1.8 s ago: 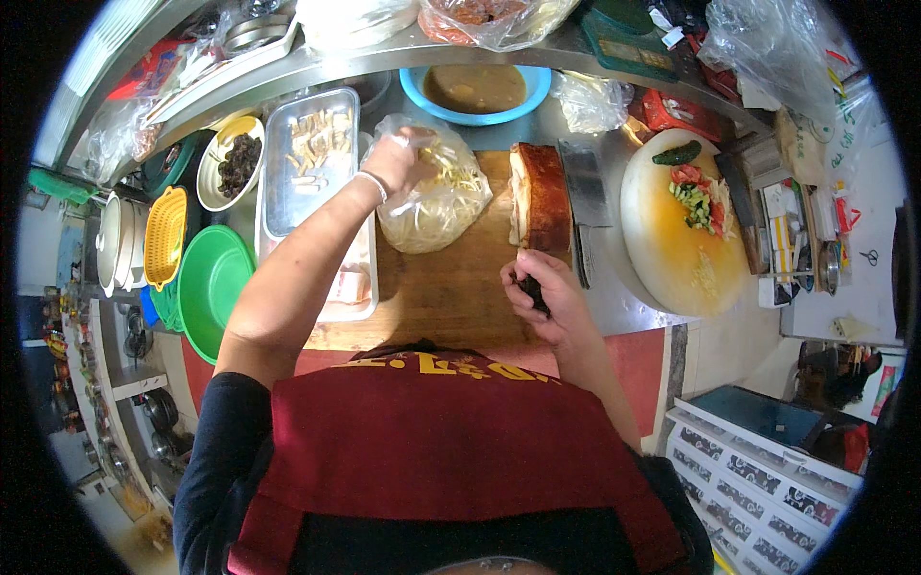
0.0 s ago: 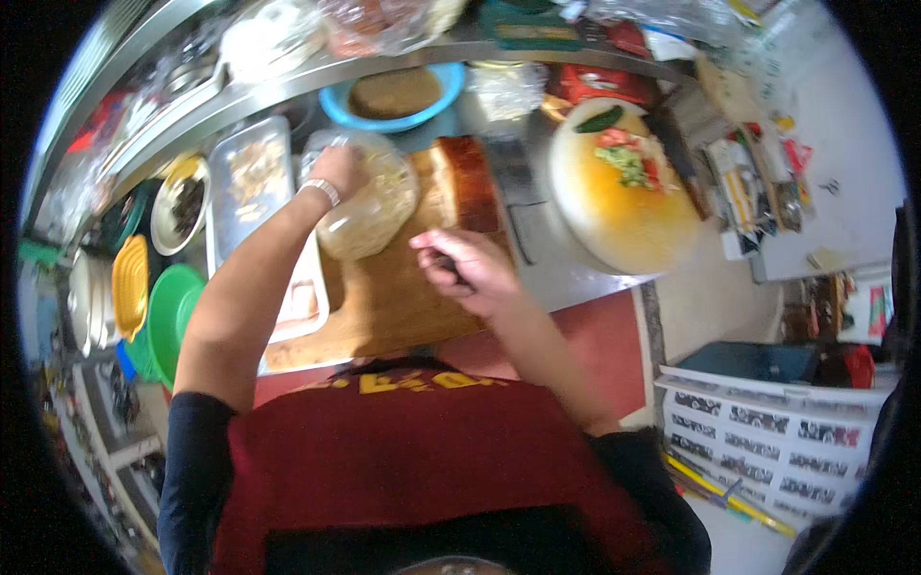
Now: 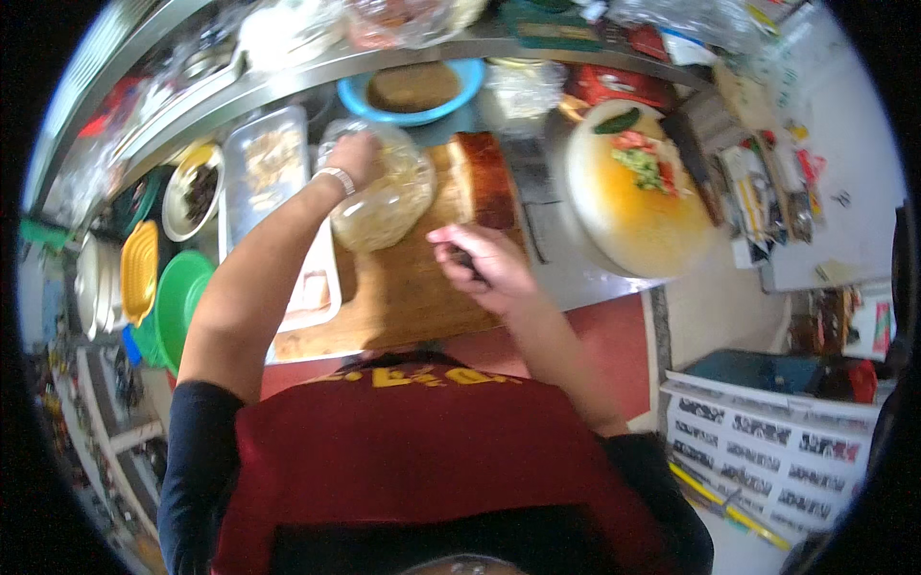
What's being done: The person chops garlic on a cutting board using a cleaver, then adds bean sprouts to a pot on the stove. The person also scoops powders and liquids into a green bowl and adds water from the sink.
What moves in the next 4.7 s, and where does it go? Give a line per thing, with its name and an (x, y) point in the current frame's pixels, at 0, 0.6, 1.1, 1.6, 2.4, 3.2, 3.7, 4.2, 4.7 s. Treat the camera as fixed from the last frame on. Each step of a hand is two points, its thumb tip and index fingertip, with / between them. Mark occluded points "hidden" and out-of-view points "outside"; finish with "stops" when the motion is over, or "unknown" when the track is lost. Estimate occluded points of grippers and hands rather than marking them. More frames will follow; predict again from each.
handful of bean sprouts: hidden (382, 147) (348, 95) (88, 392) outside (207, 572) stops
handful of black wood ear mushrooms: (463, 262) (461, 257) (472, 243) (240, 414) (144, 501) (131, 508) (184, 558) (205, 569) (205, 569)
left hand: (373, 174)/(373, 163) (366, 156)/(380, 130) (336, 104)/(329, 85) (87, 436)/(83, 421) unknown
right hand: (449, 228)/(429, 240) (448, 228)/(428, 240) (453, 217)/(431, 230) (199, 425)/(204, 438) (137, 508)/(143, 514) (130, 516)/(133, 518) (183, 569)/(188, 565) (176, 548)/(176, 549) (150, 496)/(165, 508)

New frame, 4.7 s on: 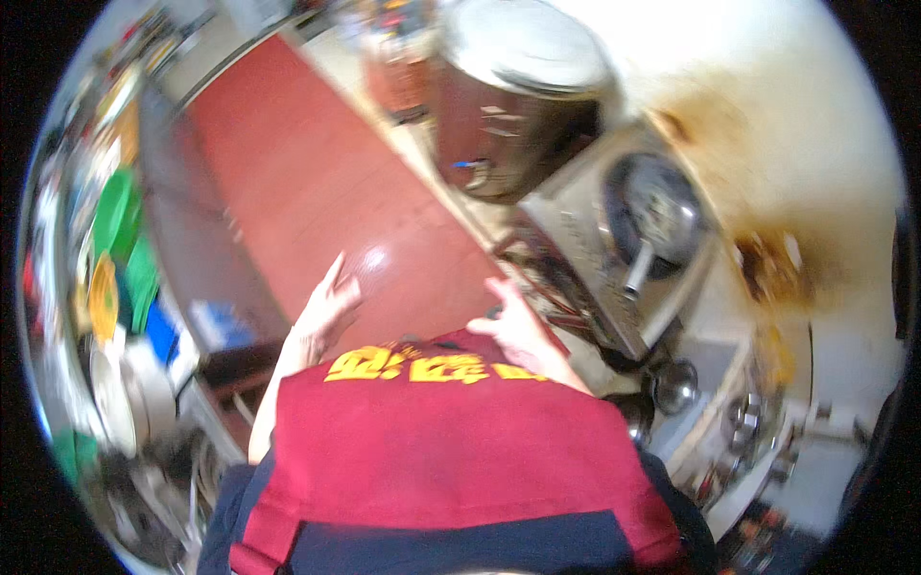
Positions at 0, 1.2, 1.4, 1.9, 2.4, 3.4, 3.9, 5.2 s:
large green plastic bowl: (117, 216) (117, 216) (117, 216) (117, 216) (117, 216) (185, 248) (326, 278) (636, 521)
left hand: (337, 276)/(350, 259) (201, 161)/(195, 149) (209, 109)/(208, 103) (164, 135)/(162, 132) (131, 206)/(150, 214) (197, 198)/(198, 208) (386, 152)/(386, 163) (635, 503)/(632, 500)
right hand: (473, 320)/(487, 284) (277, 111)/(275, 101) (210, 115)/(191, 110) (298, 87)/(299, 83) (152, 126)/(159, 123) (160, 179)/(163, 195) (256, 238)/(269, 253) (544, 558)/(540, 548)

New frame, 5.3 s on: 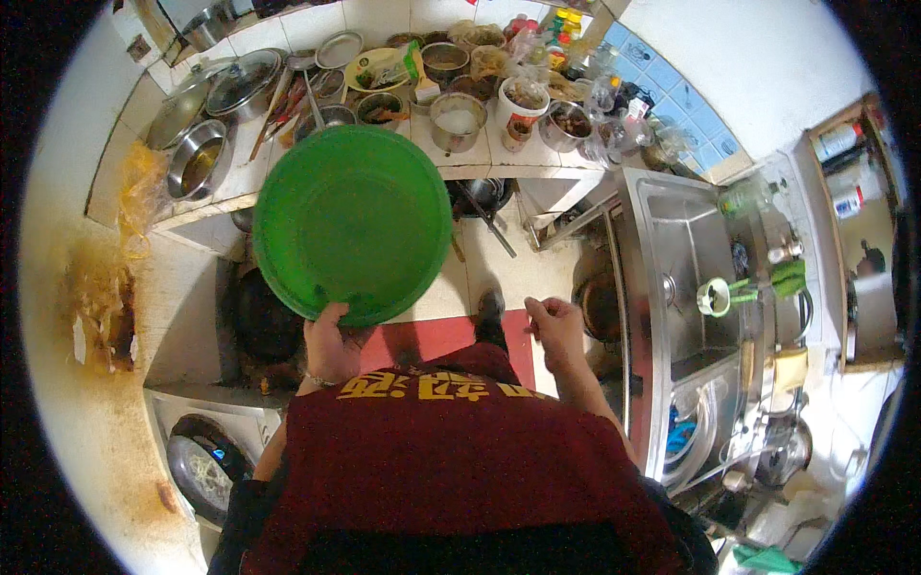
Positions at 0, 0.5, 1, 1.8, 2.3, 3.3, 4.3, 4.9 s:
large green plastic bowl: (353, 226) (341, 167) (361, 169) (357, 169) (373, 165) (360, 169) (373, 152) (381, 150)
long-handled metal spoon: hidden hidden hidden (479, 118) (488, 105) (477, 120) (482, 119) (493, 78)
left hand: (342, 302)/(340, 287) (368, 234)/(356, 230) (405, 223)/(382, 222) (391, 219)/(367, 225) (403, 216)/(377, 216) (388, 214)/(368, 220) (398, 192)/(383, 196) (404, 188)/(388, 196)
right hand: (524, 305)/(528, 302) (527, 149)/(533, 138) (468, 129)/(470, 127) (492, 112)/(486, 118) (516, 100)/(506, 102) (492, 107)/(484, 116) (503, 106)/(493, 114) (519, 68)/(506, 75)

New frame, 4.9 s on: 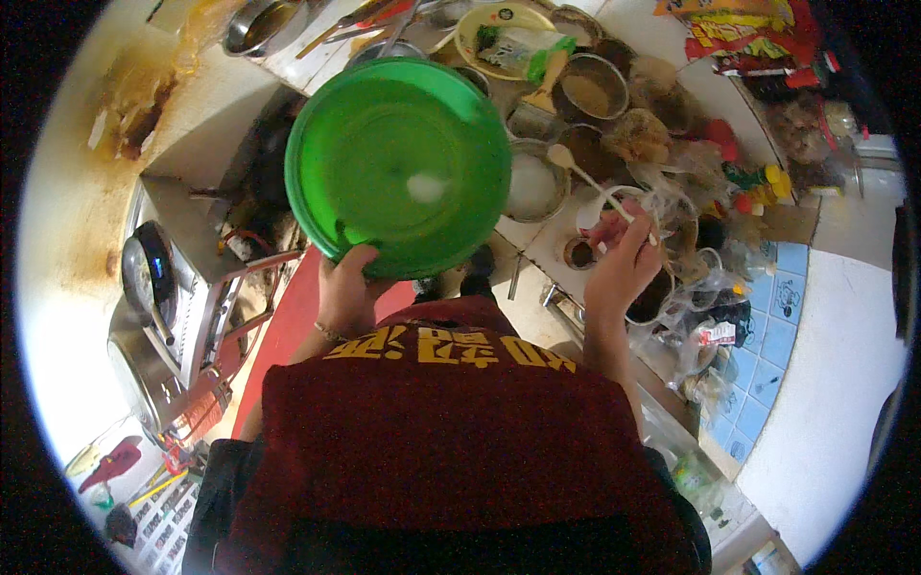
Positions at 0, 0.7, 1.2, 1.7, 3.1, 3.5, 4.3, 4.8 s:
large green plastic bowl: (397, 168) (390, 149) (393, 142) (401, 117) (482, 93) (461, 90) stops
long-handled metal spoon: (602, 191) (613, 157) (650, 135) (608, 111) (627, 74) (598, 43) (610, 32) (625, 89)
left hand: (369, 246)/(365, 227) (366, 233)/(359, 212) (363, 226)/(359, 206) (374, 204)/(365, 184) (458, 156)/(445, 144) (437, 162)/(422, 146) (444, 156)/(433, 143) (441, 167)/(435, 153)
right hand: (641, 214)/(622, 202) (636, 159)/(623, 159) (681, 153)/(668, 147) (619, 106)/(615, 107) (664, 88)/(646, 82) (614, 38)/(604, 42) (652, 43)/(637, 41) (656, 92)/(641, 91)

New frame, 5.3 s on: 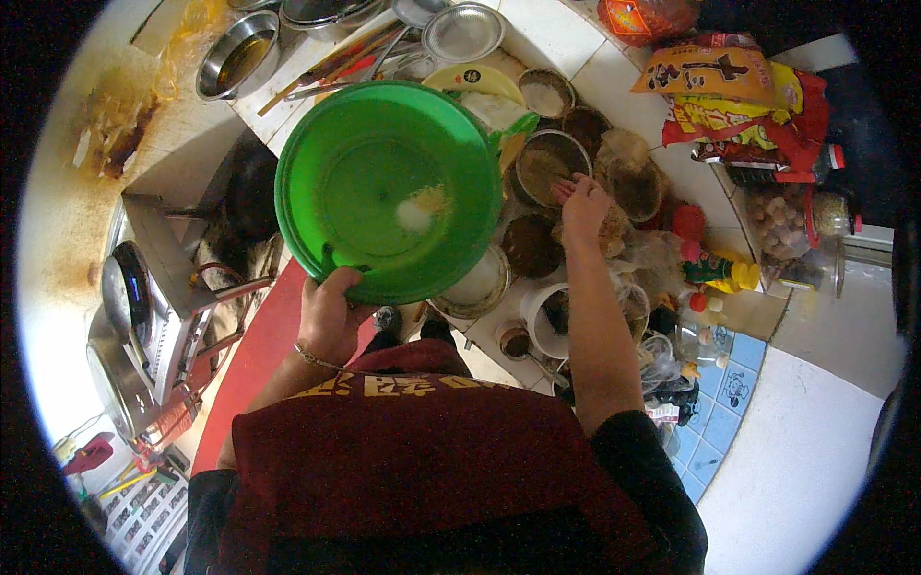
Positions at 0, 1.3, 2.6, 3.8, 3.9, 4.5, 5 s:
large green plastic bowl: (389, 193) (367, 204) (338, 277) (435, 245) (439, 245) (464, 251) (492, 273)
long-handled metal spoon: (564, 178) hidden (625, 400) (632, 279) (637, 284) (651, 310) (617, 344)
left hand: (357, 280)/(356, 261) (357, 280)/(330, 253) (294, 339)/(301, 320) (381, 319)/(384, 293) (383, 315)/(385, 289) (406, 317)/(409, 293) (436, 339)/(439, 314)
right hand: (580, 180)/(577, 177) (600, 197)/(593, 193) (652, 429)/(646, 409) (648, 278)/(638, 275) (654, 287)/(644, 281) (675, 333)/(663, 320) (663, 363)/(642, 345)

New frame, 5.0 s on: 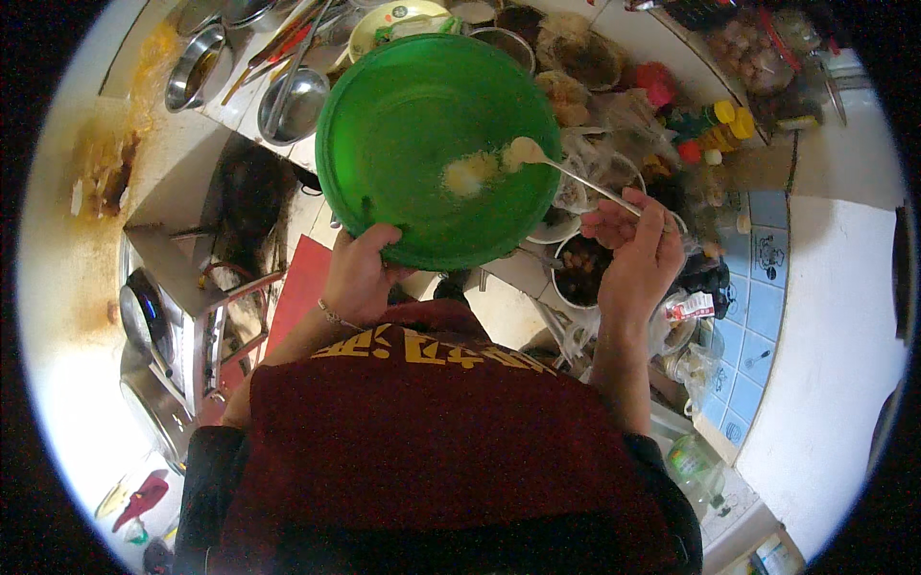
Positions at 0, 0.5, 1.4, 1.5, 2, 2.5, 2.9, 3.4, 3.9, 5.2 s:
large green plastic bowl: (437, 152) (423, 152) (417, 146) (417, 145) (409, 140) (368, 150) (317, 157) (303, 175) (298, 181) (309, 180)
long-handled metal spoon: (587, 183) (574, 179) (573, 172) (573, 172) (636, 162) (610, 152) (615, 153) (501, 160) (492, 167) (492, 167)
left hand: (392, 230)/(396, 210) (384, 229)/(382, 202) (379, 226)/(386, 210) (380, 226)/(388, 212) (367, 223)/(370, 203) (335, 233)/(338, 212) (296, 241)/(300, 224) (284, 262)/(286, 243) stops
right hand: (658, 204)/(627, 192) (649, 197)/(619, 187) (648, 189)/(618, 181) (647, 188)/(618, 179) (694, 192)/(674, 183) (649, 148)/(652, 150) (660, 165)/(642, 158) (514, 170)/(512, 169) (617, 162)/(624, 167) (707, 157)/(721, 150)

